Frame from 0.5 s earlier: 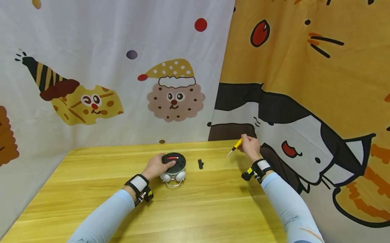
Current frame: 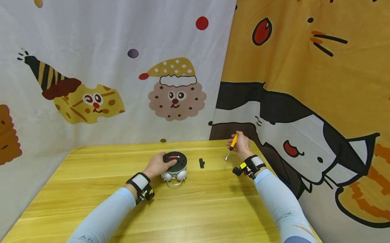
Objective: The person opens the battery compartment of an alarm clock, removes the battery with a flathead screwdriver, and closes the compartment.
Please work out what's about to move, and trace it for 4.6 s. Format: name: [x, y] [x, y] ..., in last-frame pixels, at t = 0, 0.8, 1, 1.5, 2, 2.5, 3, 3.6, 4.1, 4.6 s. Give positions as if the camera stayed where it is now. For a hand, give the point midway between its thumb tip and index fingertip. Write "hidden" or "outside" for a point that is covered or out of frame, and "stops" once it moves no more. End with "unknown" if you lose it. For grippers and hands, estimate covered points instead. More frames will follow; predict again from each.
yellow-handled flathead screwdriver: [232, 145] [230, 144] [228, 144] [223, 142] [213, 141] [203, 144] [195, 144] [190, 145] [188, 146] [186, 146]
right hand: [237, 134] [234, 130] [232, 130] [228, 128] [217, 128] [209, 130] [201, 131] [193, 134] [190, 135] [186, 136]

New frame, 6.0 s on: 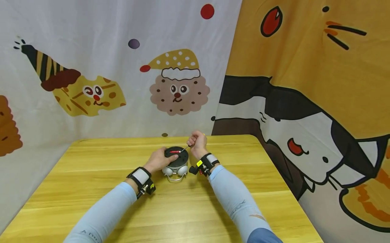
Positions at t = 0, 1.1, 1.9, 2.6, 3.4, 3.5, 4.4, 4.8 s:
yellow-handled flathead screwdriver: [191, 144] [192, 143] [197, 141] [209, 142] [221, 146] [223, 147] [226, 153] [225, 154]
right hand: [196, 136] [198, 135] [202, 132] [211, 131] [219, 135] [220, 136] [224, 144] [223, 145]

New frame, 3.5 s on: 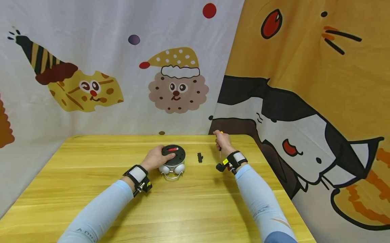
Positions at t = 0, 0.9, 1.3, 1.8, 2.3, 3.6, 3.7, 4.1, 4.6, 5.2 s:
yellow-handled flathead screwdriver: [220, 146] [223, 152] [222, 153] [222, 155] stops
right hand: [218, 136] [221, 143] [220, 145] [221, 147] [223, 149] [221, 153] [222, 153] [220, 148] [216, 146] [208, 144]

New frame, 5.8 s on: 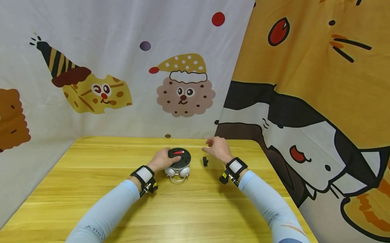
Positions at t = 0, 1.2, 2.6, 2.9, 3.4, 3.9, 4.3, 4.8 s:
right hand: [207, 147] [193, 149] [185, 151] [185, 151] [183, 150] [182, 149] [182, 149] [185, 149]

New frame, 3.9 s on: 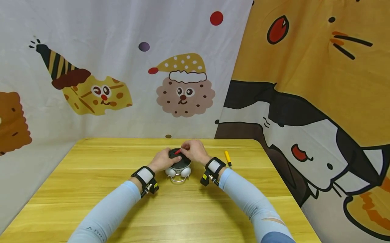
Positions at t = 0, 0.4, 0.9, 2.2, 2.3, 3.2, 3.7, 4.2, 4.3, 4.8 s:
red battery: [179, 151] [180, 151] [182, 151] [197, 148] [197, 147] [209, 151] [213, 153] [216, 155] stops
right hand: [182, 149] [182, 149] [185, 149] [199, 147] [200, 146] [212, 150] [216, 152] [219, 153] [219, 154] [221, 159]

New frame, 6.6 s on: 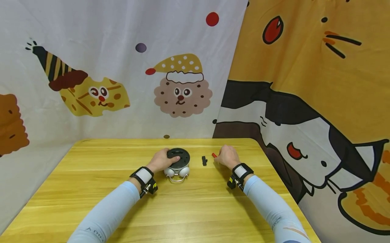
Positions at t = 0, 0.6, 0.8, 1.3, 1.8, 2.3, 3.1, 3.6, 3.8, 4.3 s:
right hand: [220, 162] [217, 158] [215, 156] [210, 156] [206, 161] [206, 162] [206, 163] [204, 161] stops

